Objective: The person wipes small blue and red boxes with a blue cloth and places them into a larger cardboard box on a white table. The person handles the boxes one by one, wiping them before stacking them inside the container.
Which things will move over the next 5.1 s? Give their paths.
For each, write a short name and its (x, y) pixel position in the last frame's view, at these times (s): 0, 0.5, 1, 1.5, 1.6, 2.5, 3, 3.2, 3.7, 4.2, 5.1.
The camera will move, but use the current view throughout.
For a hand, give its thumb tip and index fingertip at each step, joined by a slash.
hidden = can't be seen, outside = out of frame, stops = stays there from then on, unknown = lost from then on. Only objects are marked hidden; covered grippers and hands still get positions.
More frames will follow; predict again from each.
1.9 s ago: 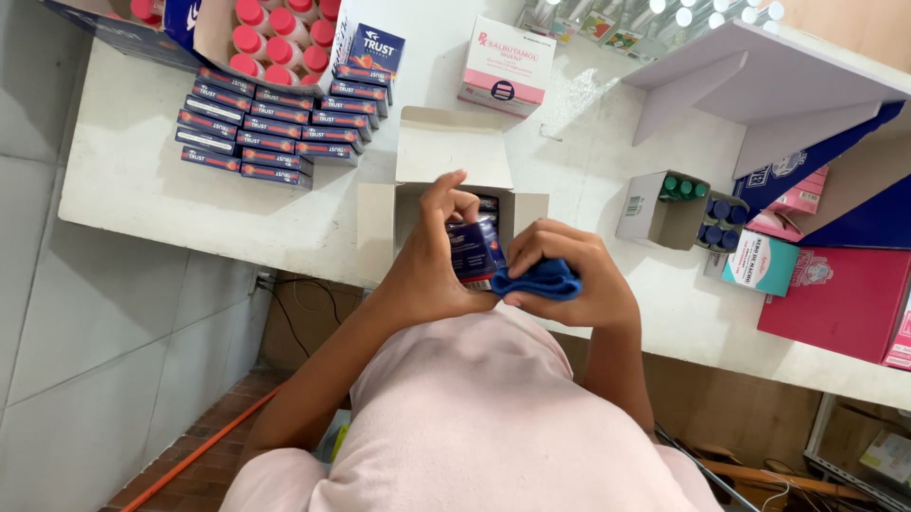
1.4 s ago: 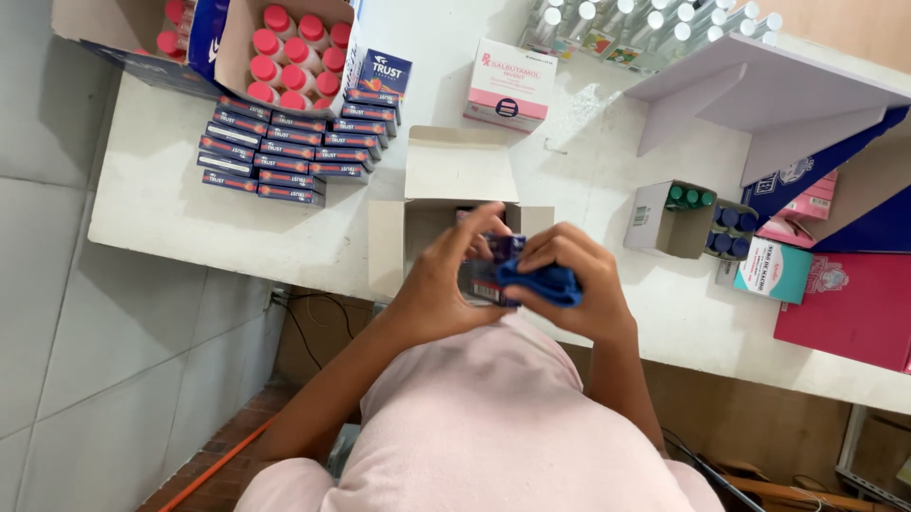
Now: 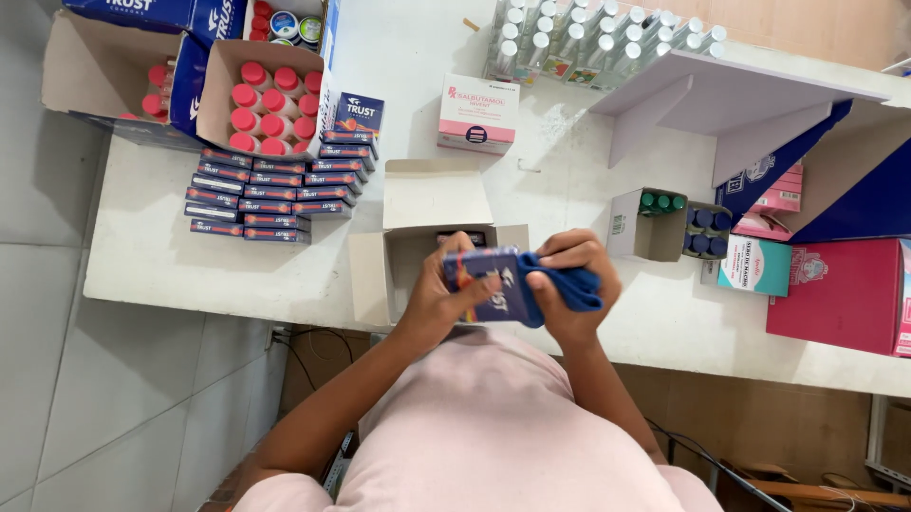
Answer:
blue cloth: (565, 286) (572, 272) (545, 287) (501, 303) (527, 261) (540, 238) (525, 225) (481, 298) (497, 275) (512, 250) (555, 277)
small blue and red Trust box: (487, 284) (500, 267) (482, 258) (468, 255) (477, 264) (494, 259) (493, 263) (481, 239) (484, 246) (487, 234) (473, 294)
left hand: (500, 281)/(472, 273) (507, 271)/(478, 270) (487, 259)/(474, 233) (408, 251)/(465, 208) (423, 254)/(478, 214) (455, 245)/(500, 204) (469, 236)/(489, 211) (445, 222)/(473, 207) (472, 223)/(491, 218) (457, 226)/(485, 206) (456, 287)/(466, 279)
right hand: (520, 277)/(538, 266) (552, 258)/(568, 247) (515, 277)/(534, 267) (460, 299)/(484, 287) (489, 252)/(514, 250) (512, 216)/(535, 219) (500, 198)/(520, 203) (448, 289)/(476, 279) (465, 272)/(488, 265) (492, 224)/(514, 225) (545, 256)/(552, 261)

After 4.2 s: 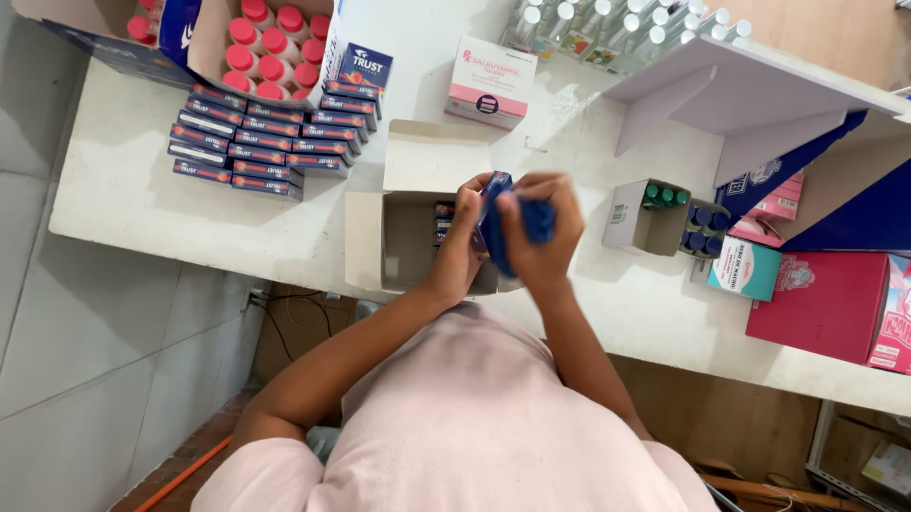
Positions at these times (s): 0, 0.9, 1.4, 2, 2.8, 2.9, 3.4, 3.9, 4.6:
blue cloth: (520, 225) (551, 260) (546, 254) (551, 255) (552, 252) (555, 252) (561, 236) (526, 244) (441, 236)
small blue and red Trust box: (492, 206) (468, 267) (462, 264) stops
small blue and red Trust box: (316, 164) (316, 164) (316, 164) (316, 164) (338, 169) (325, 163) (416, 184) (431, 175) (414, 185)
left hand: (465, 194)/(494, 177) (452, 260)/(463, 252) (461, 255)/(466, 250) (400, 183)/(393, 175) (337, 186)/(326, 176) (333, 181)/(312, 184) (414, 184)/(402, 163) (439, 185)/(430, 157) (422, 185)/(418, 165)
right hand: (502, 195)/(524, 198) (543, 238)/(550, 244) (543, 233)/(549, 237) (542, 233)/(548, 237) (545, 229)/(549, 232) (548, 228)/(553, 232) (564, 210)/(563, 214) (514, 227)/(517, 215) (426, 207)/(435, 204)

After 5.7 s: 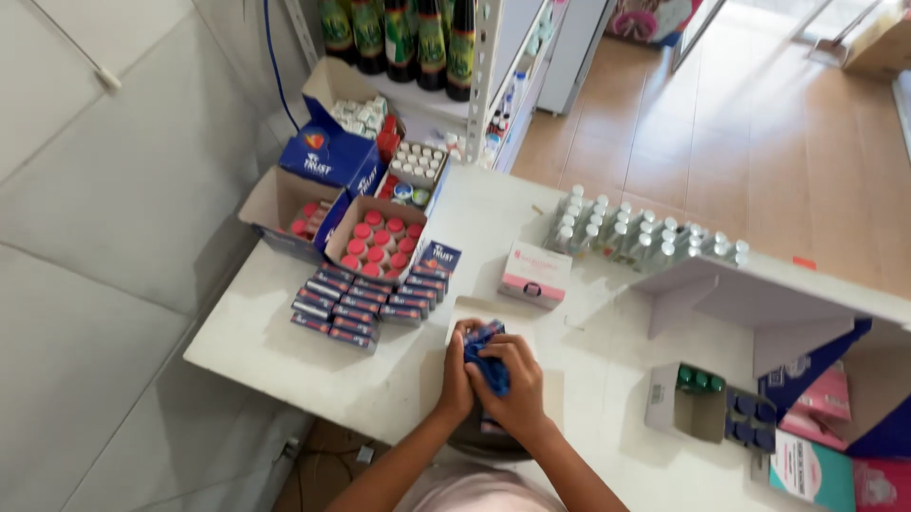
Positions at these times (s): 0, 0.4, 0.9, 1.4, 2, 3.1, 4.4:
blue cloth: (487, 363) (487, 359) (500, 350) (515, 353) (507, 355) (516, 400) (501, 421)
small blue and red Trust box: (481, 336) (472, 341) (470, 350) (482, 347) (475, 346) (481, 381) (446, 406)
left hand: (451, 336)/(480, 331) (450, 337)/(480, 331) (445, 332)/(471, 326) (494, 366)/(484, 330) (490, 361)/(478, 332) (485, 390)/(501, 358) (472, 418)/(479, 384)
right hand: (472, 365)/(484, 352) (469, 354)/(481, 348) (488, 335)/(500, 327) (504, 336)/(514, 331) (503, 332)/(509, 328) (518, 372)/(525, 366) (487, 395)/(504, 399)

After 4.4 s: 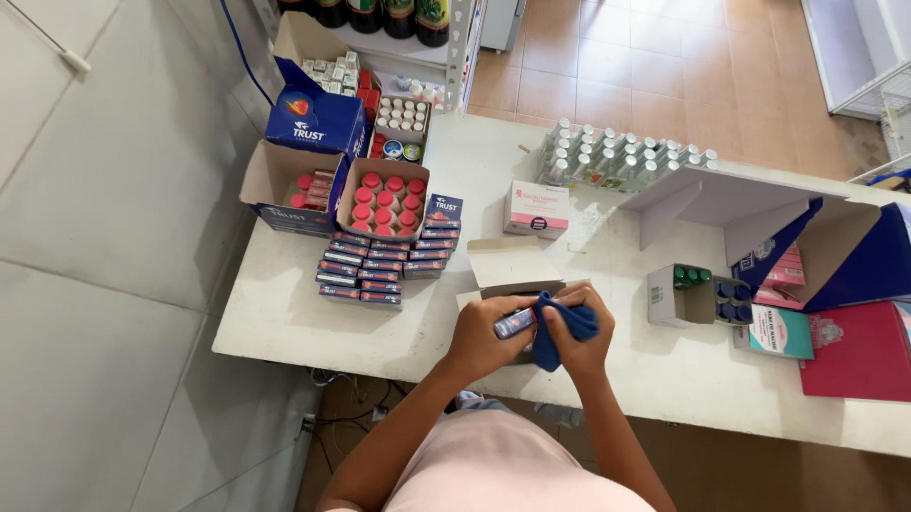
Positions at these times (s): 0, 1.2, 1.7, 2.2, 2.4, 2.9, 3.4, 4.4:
blue cloth: (561, 327) (583, 355) (610, 308) (631, 298) (628, 294) (681, 301) (629, 349) (631, 361)
small blue and red Trust box: (515, 323) (529, 352) (550, 315) (573, 295) (589, 290) (577, 295) (584, 336) (598, 344)
open white cardboard box: (518, 319) (518, 319) (518, 319) (518, 319) (518, 319) (518, 319) (518, 319) (571, 331)
left hand: (537, 329)/(536, 300) (524, 356)/(517, 338) (556, 324)/(546, 303) (578, 314)/(569, 297) (599, 307)/(588, 293) (564, 313)/(555, 292) (561, 356)/(564, 342) (592, 365)/(576, 367)
right hand: (545, 308)/(558, 309) (578, 330)/(584, 330) (605, 287)/(610, 285) (626, 277)/(629, 274) (645, 265)/(632, 265) (686, 274)/(681, 276) (616, 330)/(617, 332) (624, 322)/(620, 315)

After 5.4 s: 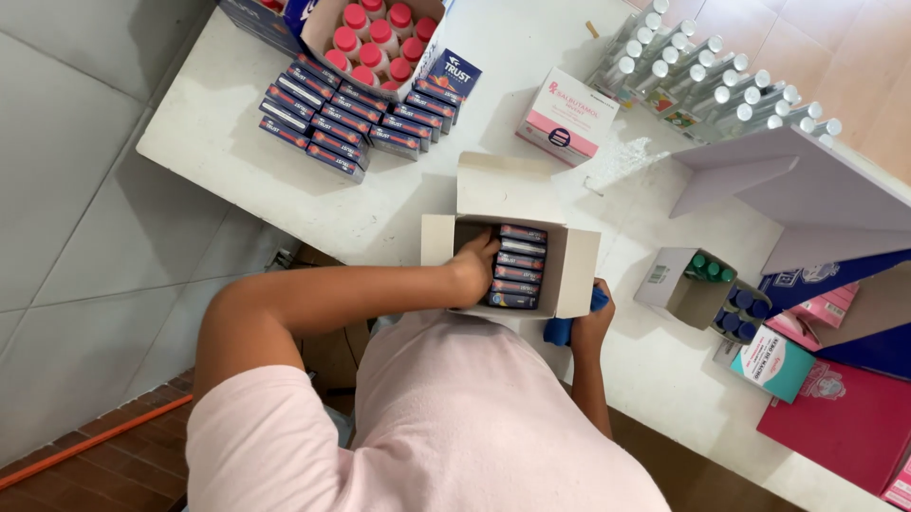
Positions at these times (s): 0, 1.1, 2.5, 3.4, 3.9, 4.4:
blue cloth: (575, 317) (597, 299) stops
left hand: (458, 293)/(480, 274) (480, 256)/(488, 251) (466, 248)/(471, 239) (464, 255)/(473, 245) (476, 269)/(482, 241) (477, 268)/(479, 258)
right hand: (578, 285)/(577, 287) (592, 282)/(589, 284) (603, 283)/(596, 287) stops

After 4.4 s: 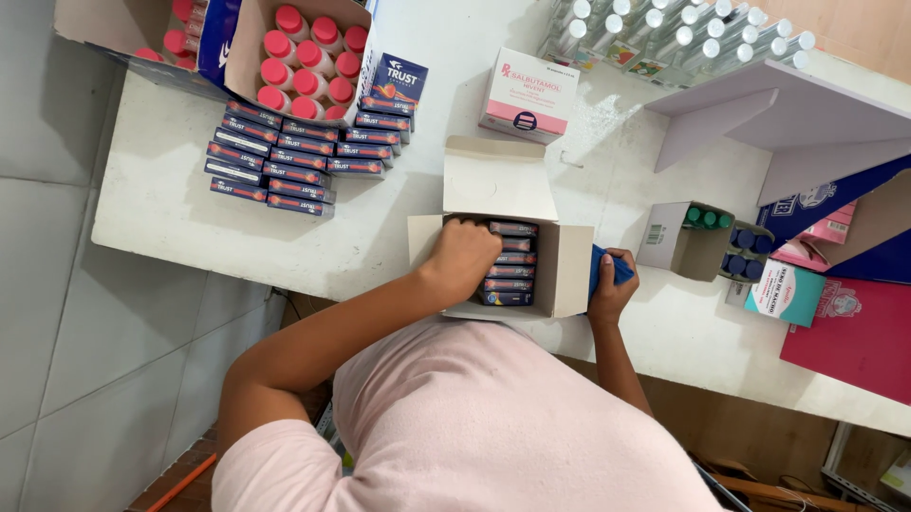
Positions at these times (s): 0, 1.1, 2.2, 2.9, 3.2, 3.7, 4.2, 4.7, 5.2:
small blue and red Trust box: (507, 299) (507, 299) (492, 302) (484, 301) (488, 300) (505, 302) stops
left hand: (482, 266)/(481, 256) (493, 266)/(493, 233) (454, 307)/(452, 305) (462, 302)/(461, 297) (456, 296)/(454, 294) (480, 307)/(497, 258) (488, 257)/(485, 225) (479, 229)/(486, 215) (377, 194)/(370, 174)
right hand: (606, 255)/(601, 257) (606, 255)/(601, 256) (610, 255)/(604, 260) (609, 256)/(603, 260) (611, 255)/(605, 260) (610, 255)/(604, 258) (610, 255)/(604, 259) (610, 254)/(605, 256) (611, 234)/(604, 240)

